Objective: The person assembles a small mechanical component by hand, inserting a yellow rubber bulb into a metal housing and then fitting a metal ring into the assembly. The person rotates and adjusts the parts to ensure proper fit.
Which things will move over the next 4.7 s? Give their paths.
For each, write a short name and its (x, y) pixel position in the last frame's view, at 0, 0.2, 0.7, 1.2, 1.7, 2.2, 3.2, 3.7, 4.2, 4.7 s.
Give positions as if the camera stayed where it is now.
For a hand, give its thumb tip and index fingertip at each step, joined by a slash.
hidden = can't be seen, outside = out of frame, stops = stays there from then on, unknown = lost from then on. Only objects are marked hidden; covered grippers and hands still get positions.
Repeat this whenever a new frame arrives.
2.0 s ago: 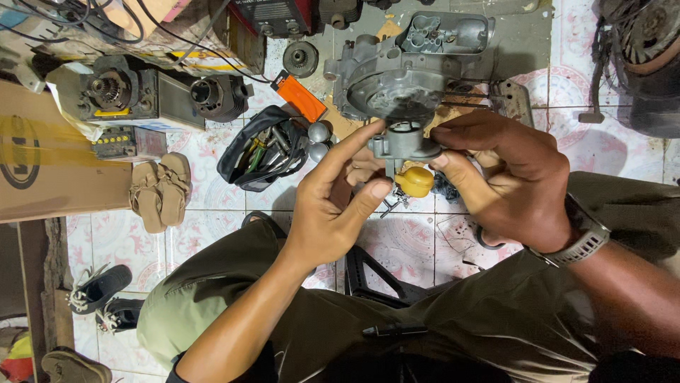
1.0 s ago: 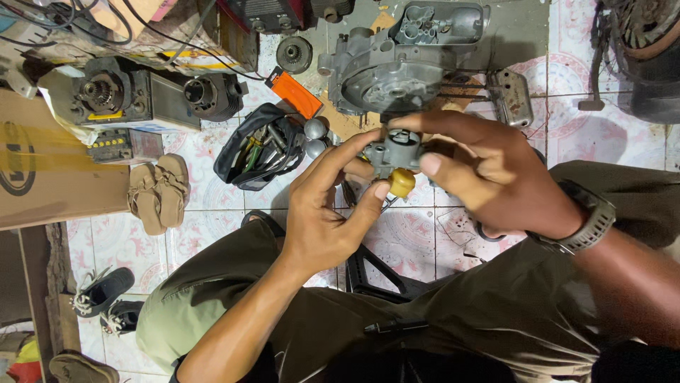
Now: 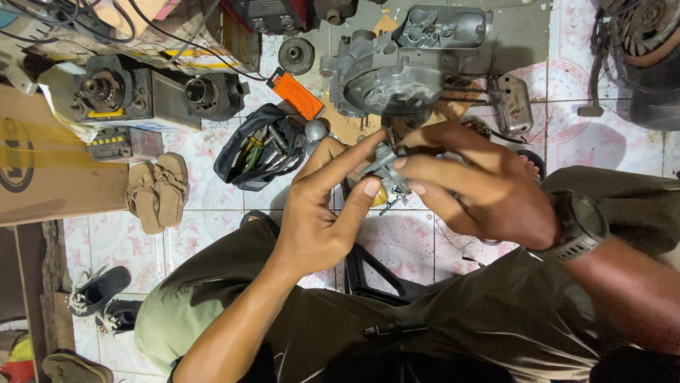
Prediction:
gray metal housing: (387, 166) (386, 168) (391, 171) (402, 168) (403, 172) (388, 143) stops
yellow bulb: (379, 196) hidden hidden hidden hidden (400, 172) (403, 174) (402, 180) stops
left hand: (374, 182)/(377, 133) (371, 185)/(377, 140) (370, 183)/(380, 138) (377, 178)/(385, 143) (379, 179)/(391, 152) (377, 176)/(373, 161) (377, 177)/(374, 158) (376, 180)/(371, 158) (377, 178)/(380, 148) (375, 183)/(371, 151)
right hand: (419, 188)/(408, 162) (452, 180)/(407, 172) (408, 194)/(434, 145) (405, 192)/(438, 145) (411, 192)/(431, 159) (399, 208)/(401, 118) (404, 186)/(404, 120) (398, 187)/(403, 120) (399, 186)/(409, 117) (398, 187)/(401, 119)

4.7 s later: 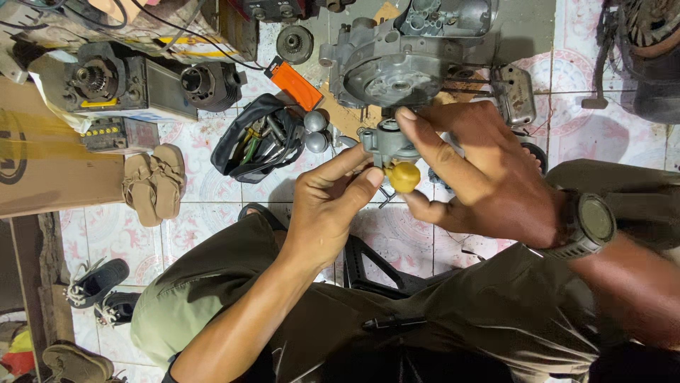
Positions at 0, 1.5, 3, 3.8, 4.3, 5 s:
yellow bulb: (404, 177) (406, 175) (406, 163) (405, 165) (398, 170) (404, 171)
right hand: (400, 182)/(406, 111) (396, 176)/(412, 110) (410, 177)/(411, 109) (402, 174)/(402, 114) (409, 169)/(401, 122) (431, 154)/(407, 117)

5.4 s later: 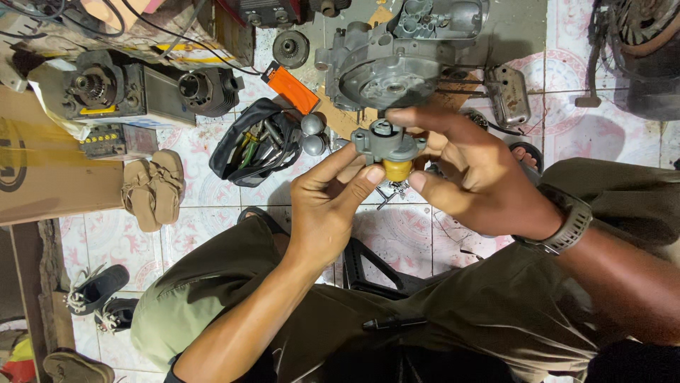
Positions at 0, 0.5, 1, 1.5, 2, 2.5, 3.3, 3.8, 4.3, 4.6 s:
gray metal housing: (387, 143) (387, 143) (387, 146) (383, 144) (377, 149) (386, 164) (388, 144) (385, 144) (375, 152) (337, 147)
left hand: (379, 173)/(371, 145) (379, 175)/(364, 145) (381, 171)/(381, 144) (376, 170)/(379, 139) (370, 167)/(363, 135) (374, 169)/(372, 145) (381, 175)/(375, 143) (375, 166)/(372, 138) (379, 172)/(369, 134) (341, 162)/(329, 136)
right hand: (411, 177)/(398, 113) (409, 182)/(403, 113) (407, 179)/(403, 118) (413, 171)/(416, 141) (406, 195)/(414, 137) (407, 182)/(415, 139) (416, 169)/(420, 127) (411, 165)/(411, 126) (402, 169)/(398, 137) (412, 142)/(410, 127)

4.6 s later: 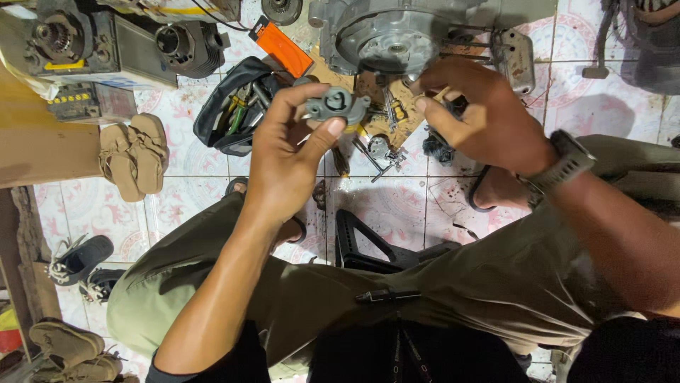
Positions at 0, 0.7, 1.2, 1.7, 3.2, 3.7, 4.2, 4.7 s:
gray metal housing: (337, 106) (301, 126) (304, 131) (304, 132) (341, 144) (355, 148) stops
small brass-colored metal ring: hidden hidden hidden hidden (375, 118) (375, 133) (364, 148) (368, 149)
left hand: (341, 124)/(328, 93) (305, 138)/(294, 113) (306, 148)/(299, 126) (310, 146)/(303, 122) (337, 159)/(330, 125) (357, 164)/(348, 134) (359, 163)/(350, 135) (360, 163)/(354, 136)
right hand: (420, 104)/(418, 87) (362, 104)/(363, 105) (361, 108)/(365, 102) (356, 105)/(360, 99) (392, 116)/(389, 99) (392, 142)/(390, 127) (366, 170)/(374, 144) (367, 168)/(365, 138)

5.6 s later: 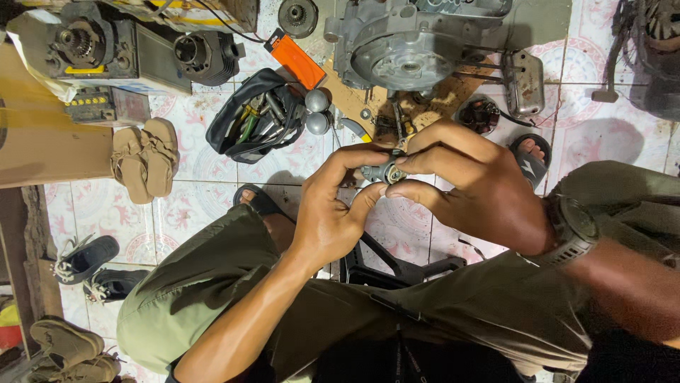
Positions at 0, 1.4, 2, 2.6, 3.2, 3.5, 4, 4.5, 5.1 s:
left hand: (384, 182)/(385, 159) (384, 177)/(381, 158) (382, 181)/(376, 152) (375, 171)/(384, 148) (377, 168)/(389, 150) (378, 167)/(390, 149) (380, 177)/(392, 152) stops
right hand: (393, 194)/(397, 164) (398, 177)/(396, 163) (402, 184)/(398, 140) (402, 180)/(398, 149) (393, 179)/(400, 162) (400, 176)/(402, 161) (399, 189)/(400, 159) (403, 190)/(398, 156) (404, 185)/(404, 164)

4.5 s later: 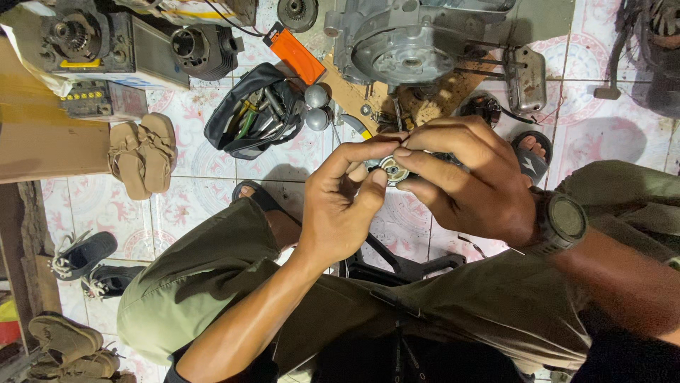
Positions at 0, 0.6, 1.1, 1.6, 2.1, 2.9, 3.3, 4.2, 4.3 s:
small brass-colored metal ring: (393, 169) (394, 169) (395, 168) (394, 170) (401, 165) (412, 167) (418, 168) (408, 163) (408, 166)
left hand: (383, 174)/(392, 150) (383, 170)/(395, 150) (383, 171)/(394, 148) (383, 171)/(394, 148) (401, 180)/(393, 139) (398, 181)/(403, 162) (395, 177)/(404, 159) (398, 176)/(392, 150) (399, 176)/(393, 151)
right hand: (405, 189)/(401, 154) (406, 183)/(407, 161) (409, 179)/(405, 163) (411, 181)/(405, 164) (413, 176)/(410, 147) (420, 173)/(414, 168) (435, 169)/(430, 172) (417, 184)/(415, 159) (414, 186)/(411, 154)

